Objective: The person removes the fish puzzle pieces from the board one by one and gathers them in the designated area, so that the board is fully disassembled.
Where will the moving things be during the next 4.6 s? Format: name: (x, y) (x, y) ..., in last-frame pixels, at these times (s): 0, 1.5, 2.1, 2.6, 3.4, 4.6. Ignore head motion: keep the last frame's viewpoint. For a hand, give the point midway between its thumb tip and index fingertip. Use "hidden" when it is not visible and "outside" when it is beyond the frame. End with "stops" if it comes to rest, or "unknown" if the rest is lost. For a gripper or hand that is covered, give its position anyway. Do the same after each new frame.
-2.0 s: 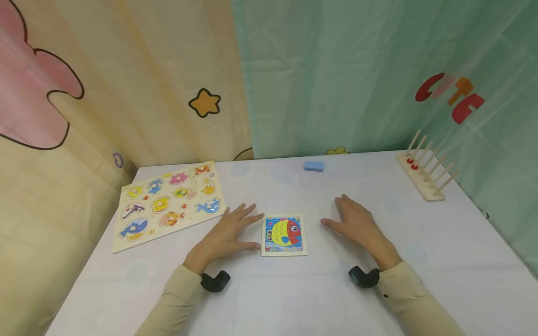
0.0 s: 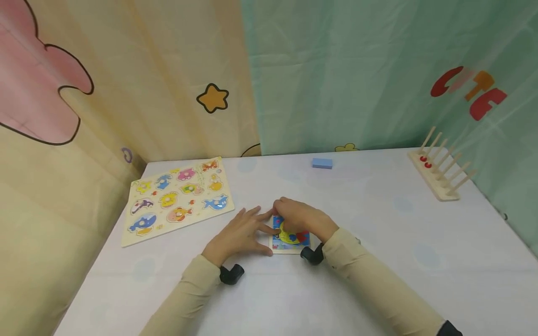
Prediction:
blue corner puzzle piece: (277, 221) (280, 218) (318, 217) (323, 218) stops
right hand: (277, 223) (278, 214) (315, 213) (321, 213) (321, 211) (288, 223)

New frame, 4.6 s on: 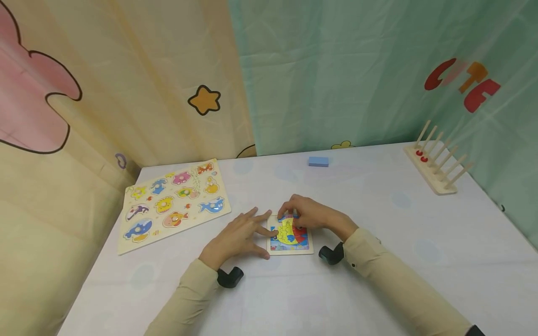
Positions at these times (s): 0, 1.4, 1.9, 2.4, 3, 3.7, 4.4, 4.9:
yellow and blue fin puzzle piece: (288, 221) (296, 216) (330, 217) (337, 216) stops
right hand: (285, 224) (296, 212) (330, 212) (338, 211) (336, 209) (291, 215) stops

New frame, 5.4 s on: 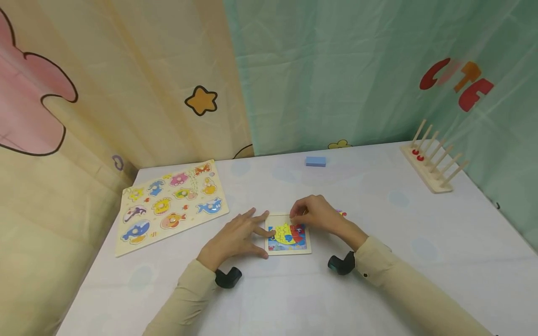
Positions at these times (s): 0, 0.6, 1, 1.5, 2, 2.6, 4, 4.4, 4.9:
blue and red corner puzzle piece: (298, 222) (313, 221) (341, 218) (352, 214) stops
right hand: (290, 222) (310, 218) (339, 214) (350, 210) (349, 210) (335, 208) (276, 234) stops

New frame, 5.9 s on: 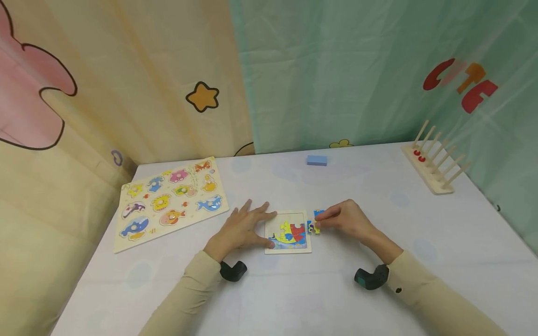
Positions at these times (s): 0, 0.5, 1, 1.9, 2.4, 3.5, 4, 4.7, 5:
yellow fish body puzzle piece: (287, 231) (287, 231) (287, 231) (287, 230) (287, 229) (288, 230) (295, 227) (337, 225) (338, 225)
right hand: (315, 224) (324, 226) (324, 228) (286, 231) (287, 230) (286, 231) (296, 226) (341, 225) (342, 226)

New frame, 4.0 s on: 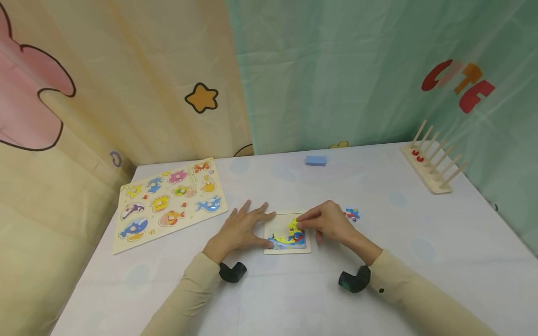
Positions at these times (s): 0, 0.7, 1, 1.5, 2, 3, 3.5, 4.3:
yellow fish body puzzle piece: (295, 227) (336, 225) (337, 225) (337, 227) (337, 228) hidden hidden hidden
right hand: (296, 227) (340, 225) (341, 226) (340, 227) (341, 225) (299, 233) (298, 235) (309, 226)

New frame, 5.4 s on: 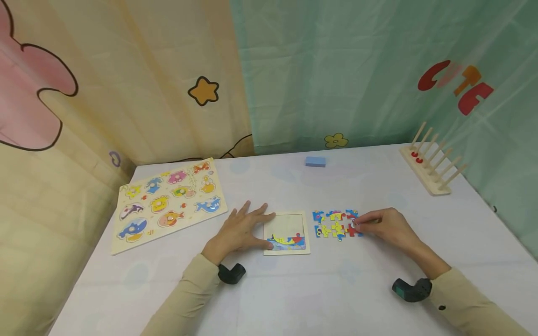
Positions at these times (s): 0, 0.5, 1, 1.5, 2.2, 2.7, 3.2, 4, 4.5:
blue corner puzzle piece with red mark: (275, 245) (275, 245) (275, 245) (275, 245) (274, 245) (273, 243) (277, 243) (321, 250) (324, 250)
right hand: (355, 227) (356, 227) (350, 221) (292, 234) (274, 243) (272, 240) (277, 236) (322, 245) (326, 246)

